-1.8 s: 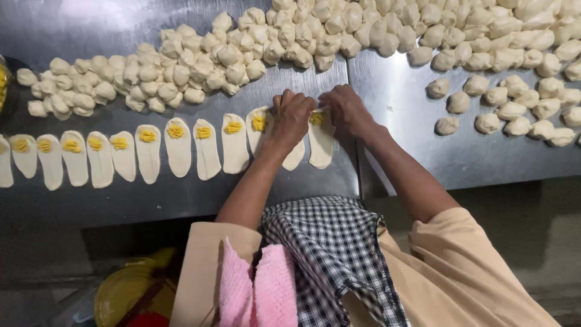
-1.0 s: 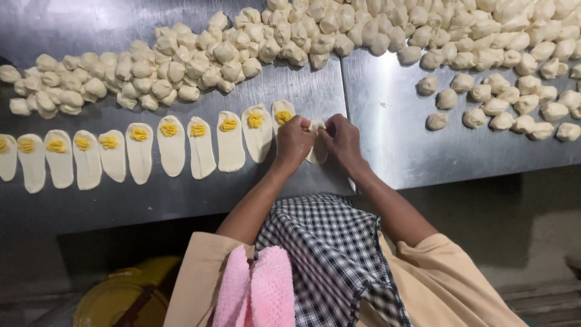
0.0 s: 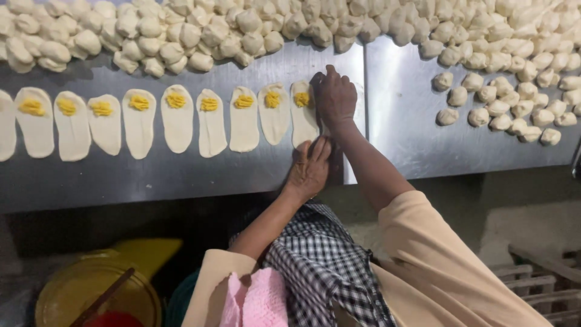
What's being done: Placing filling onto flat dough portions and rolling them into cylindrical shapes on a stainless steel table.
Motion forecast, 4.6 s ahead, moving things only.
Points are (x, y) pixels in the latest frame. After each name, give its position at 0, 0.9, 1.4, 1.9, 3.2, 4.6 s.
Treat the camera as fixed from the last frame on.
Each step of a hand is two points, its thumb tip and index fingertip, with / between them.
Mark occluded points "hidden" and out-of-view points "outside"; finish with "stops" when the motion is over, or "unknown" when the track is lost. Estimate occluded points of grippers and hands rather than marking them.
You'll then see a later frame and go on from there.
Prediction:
filled dough piece: (329, 130) (329, 133) (332, 138) (335, 147) (333, 152) (416, 103)
filled dough piece: (303, 113) (303, 113) (303, 113) (303, 113) (303, 113) (348, 112)
left hand: (330, 167)/(326, 154) (320, 171)/(323, 157) (316, 177)/(321, 163) (320, 178)/(319, 169) (227, 168)/(219, 163) (349, 107)/(352, 99)
right hand: (323, 81)/(329, 65) (307, 81)/(318, 91) (313, 99)/(320, 113) (316, 105)/(328, 123) (317, 166)/(332, 143) (385, 105)/(377, 92)

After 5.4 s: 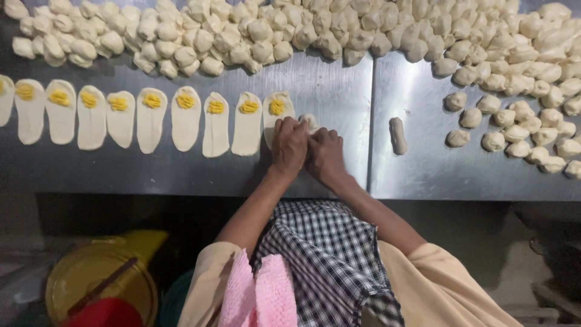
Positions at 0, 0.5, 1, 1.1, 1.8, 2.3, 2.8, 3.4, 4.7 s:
filled dough piece: (310, 125) (293, 137) (294, 143) (292, 141) (294, 146) (292, 146) (286, 172) hidden (409, 124)
filled dough piece: (276, 113) (276, 113) (276, 113) (276, 113) (276, 113) (276, 113) (276, 113) (276, 113) (305, 128)
left hand: (306, 129)/(305, 127) (291, 172)/(297, 159) (282, 173)/(289, 162) (291, 180)/(293, 162) (282, 182)/(287, 171) (281, 176)/(283, 164) (218, 195)/(220, 190) (167, 192)/(168, 185) (305, 129)/(309, 123)
right hand: (309, 154)/(306, 139) (287, 95)/(297, 77) (279, 87)/(288, 93) (278, 86)/(289, 101) (277, 100)/(285, 111) (275, 107)/(285, 120) (260, 180)/(278, 158) (264, 152)/(282, 128) (336, 136)/(329, 121)

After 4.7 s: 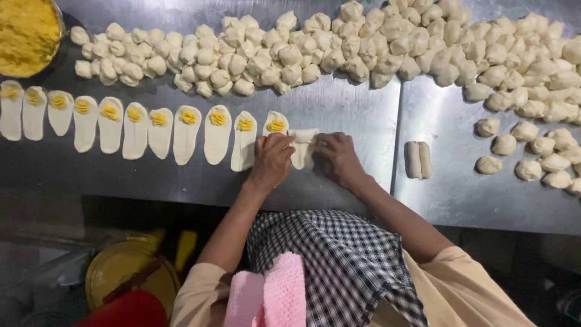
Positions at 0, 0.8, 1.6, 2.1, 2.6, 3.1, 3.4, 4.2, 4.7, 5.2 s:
filled dough piece: (302, 146) (292, 146) (291, 147) (289, 153) (291, 163) (299, 180) (304, 190) (365, 174) (418, 148) (418, 148)
filled dough piece: (275, 125) (275, 125) (275, 125) (275, 125) (275, 125) (275, 125) (275, 125) (275, 125) (275, 125) (282, 146)
left hand: (290, 152)/(293, 147) (282, 158)/(283, 146) (270, 182)/(276, 167) (268, 189)/(274, 178) (264, 187)/(269, 180) (184, 177)/(182, 168) (181, 179)/(175, 169) (210, 157)/(210, 148) (275, 120)/(283, 110) (265, 140)/(270, 135)
right hand: (321, 158)/(313, 145) (290, 171)/(287, 156) (263, 105)/(273, 123) (249, 110)/(258, 122) (248, 121)/(260, 128) (256, 135)/(268, 128) (249, 209)/(269, 188) (342, 182)/(349, 176) (338, 146)/(335, 136) (289, 148)/(284, 140)

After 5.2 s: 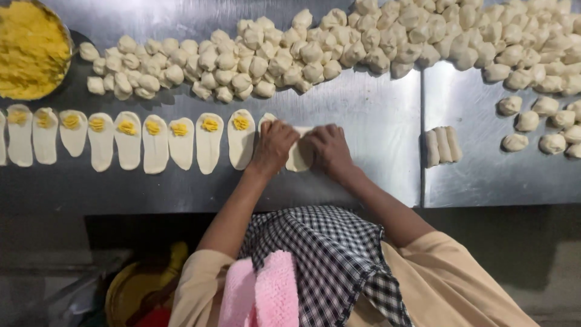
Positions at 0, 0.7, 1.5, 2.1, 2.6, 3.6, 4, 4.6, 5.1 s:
filled dough piece: (300, 147) (304, 131) (304, 151) (303, 153) (314, 153) (322, 161) (336, 159) (357, 155) (374, 152)
left hand: (290, 141)/(295, 136) (299, 136)/(297, 133) (143, 184)/(138, 176) (133, 176)/(131, 170) (252, 194)/(257, 178) (274, 201)/(280, 179) (264, 206)/(265, 200) (147, 209)/(147, 202) (213, 151)/(213, 144)
right hand: (313, 148)/(308, 139) (300, 148)/(302, 137) (266, 101)/(272, 102) (245, 102)/(257, 111) (264, 113)/(274, 129) (275, 128)/(285, 143) (278, 139)/(294, 139) (250, 111)/(274, 89) (361, 158)/(367, 150)

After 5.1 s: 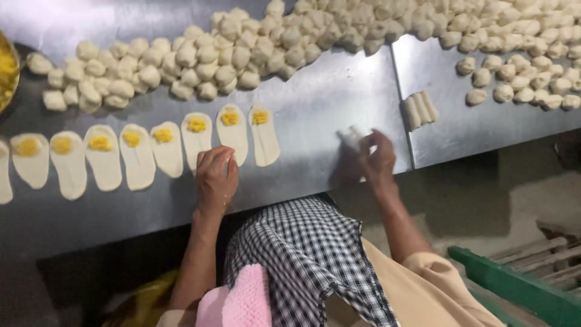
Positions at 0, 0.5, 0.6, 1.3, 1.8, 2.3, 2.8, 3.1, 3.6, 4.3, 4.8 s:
filled dough piece: (357, 139) (412, 109) stops
filled dough piece: (263, 135) (263, 135) (263, 135) (284, 142) (280, 129) (281, 136) (283, 145) (287, 147) (286, 143) hidden hidden
left hand: (232, 158)/(232, 150) (284, 108)/(286, 100) (286, 110)/(288, 102) (292, 135)/(286, 120) (286, 127)/(282, 126) (268, 156)/(267, 140) (120, 197)/(111, 193) (126, 197)/(119, 194) stops
right hand: (365, 141)/(370, 133) (376, 114)/(373, 99) (331, 111)/(325, 101) (313, 128)/(308, 114) (295, 138)/(295, 129) (259, 100)/(263, 95) (245, 107)/(255, 114) (241, 101)/(253, 109) (248, 105)/(257, 119) (252, 119)/(261, 127) (248, 128)/(257, 126)

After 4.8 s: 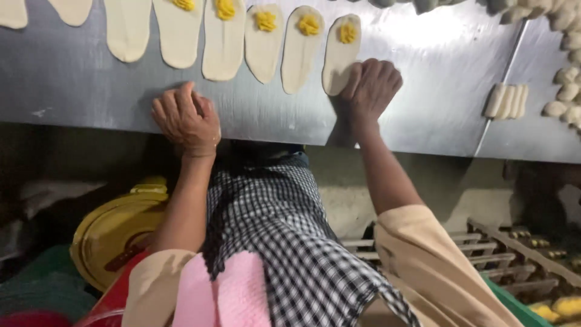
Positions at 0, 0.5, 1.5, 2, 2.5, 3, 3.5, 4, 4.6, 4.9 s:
filled dough piece: hidden hidden (508, 82) (500, 102) stops
filled dough piece: (341, 55) (341, 55) (341, 55) (354, 73) (365, 78) (355, 75) (351, 72) (346, 84) stops
left hand: (194, 94)/(189, 87) (199, 96)/(194, 87) (281, 89)/(282, 79) (420, 47)/(426, 38) (418, 77)/(429, 63) (400, 61)/(395, 57) (375, 83)/(359, 83) (215, 89)/(210, 107) (213, 86)/(208, 105) (219, 92)/(212, 110)
right hand: (354, 64)/(361, 65) (364, 59)/(399, 37) (552, 102)/(575, 89) (419, 47)/(418, 39) (426, 91)/(427, 78) (401, 71)/(412, 63) (402, 49)/(403, 39) outside/(382, 6) (361, 21)/(364, 35) (377, 7)/(380, 20)

